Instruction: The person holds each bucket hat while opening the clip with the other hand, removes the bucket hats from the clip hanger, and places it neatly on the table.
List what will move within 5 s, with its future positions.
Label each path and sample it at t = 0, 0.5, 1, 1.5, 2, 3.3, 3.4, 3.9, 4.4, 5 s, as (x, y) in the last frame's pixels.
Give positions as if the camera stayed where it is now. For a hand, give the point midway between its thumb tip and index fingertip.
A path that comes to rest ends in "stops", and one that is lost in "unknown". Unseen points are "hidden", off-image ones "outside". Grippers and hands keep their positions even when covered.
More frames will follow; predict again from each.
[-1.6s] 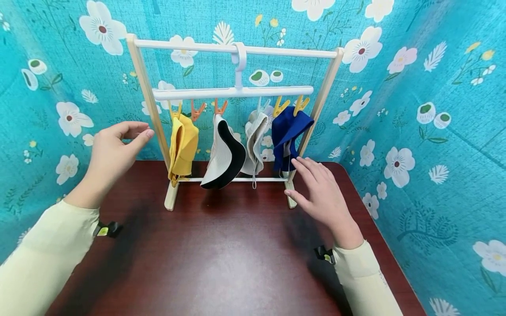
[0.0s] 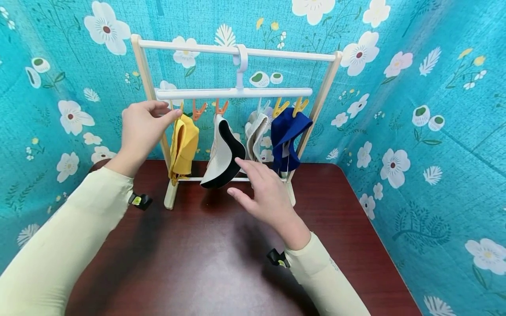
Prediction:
left hand: (179, 106) (181, 107) (182, 107) (184, 110) (187, 111) (189, 113) (190, 113) (192, 111) stops
right hand: (236, 175) (224, 174) (212, 176) (201, 177) (195, 174) (190, 169) (191, 170) (192, 172) (192, 171) (199, 168)

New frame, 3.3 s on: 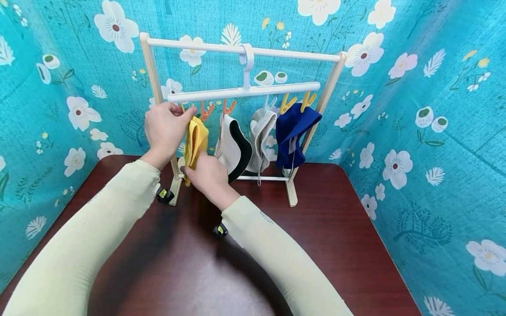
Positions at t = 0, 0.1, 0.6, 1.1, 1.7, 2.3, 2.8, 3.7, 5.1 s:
right hand: (195, 166) (195, 167) (196, 169) (196, 168) (203, 165) (205, 163) (208, 163) (210, 163) (214, 164)

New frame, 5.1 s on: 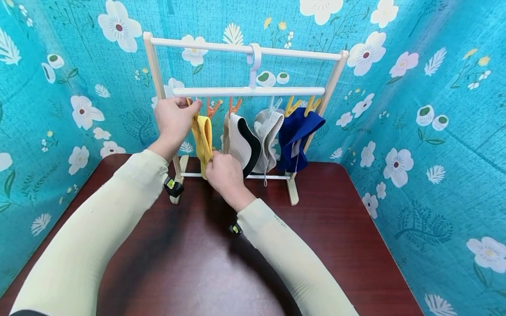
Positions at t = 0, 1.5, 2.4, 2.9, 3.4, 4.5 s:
yellow bucket hat: (203, 143) (206, 146) (209, 150) stops
left hand: (204, 104) (203, 103) (201, 105) (202, 101) (198, 96) (179, 116)
right hand: (217, 163) (221, 167) (227, 169) (228, 170) stops

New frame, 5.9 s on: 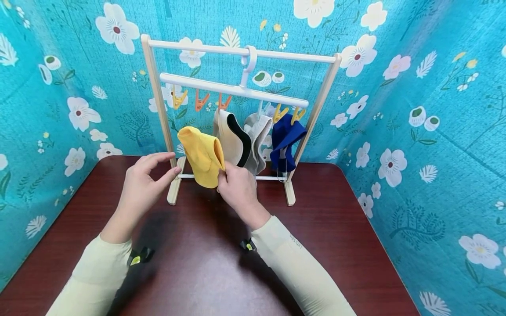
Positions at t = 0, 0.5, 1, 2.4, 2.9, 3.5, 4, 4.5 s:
yellow bucket hat: (202, 155) (199, 160) (199, 163) (192, 174) (188, 176) (180, 181) (177, 193) (176, 204)
left hand: (180, 161) (169, 161) (173, 164) (158, 162) (152, 160) (149, 159) stops
right hand: (224, 172) (222, 176) (223, 180) (215, 184) (214, 186) (210, 190) (206, 196) (203, 203)

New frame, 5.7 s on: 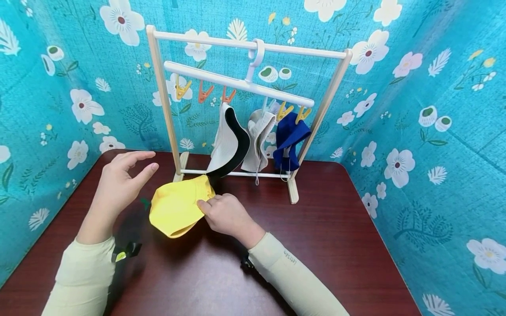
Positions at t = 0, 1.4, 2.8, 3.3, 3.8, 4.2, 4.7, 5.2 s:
yellow bucket hat: (179, 206) (178, 212) (176, 220) (177, 223) (177, 224) stops
right hand: (205, 206) (207, 218) (208, 226) (208, 228) (209, 229) (209, 232) (210, 237) (211, 240)

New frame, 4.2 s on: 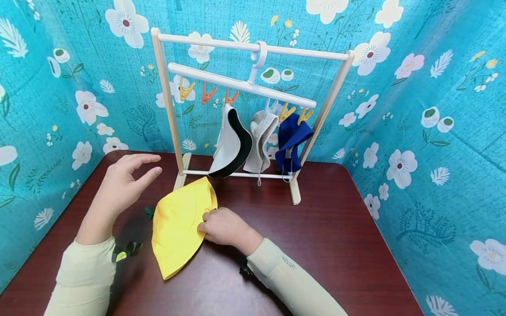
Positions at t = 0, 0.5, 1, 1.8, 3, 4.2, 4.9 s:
right hand: (211, 232) (213, 237) (213, 240) (223, 229) (240, 204) (242, 200) (244, 199)

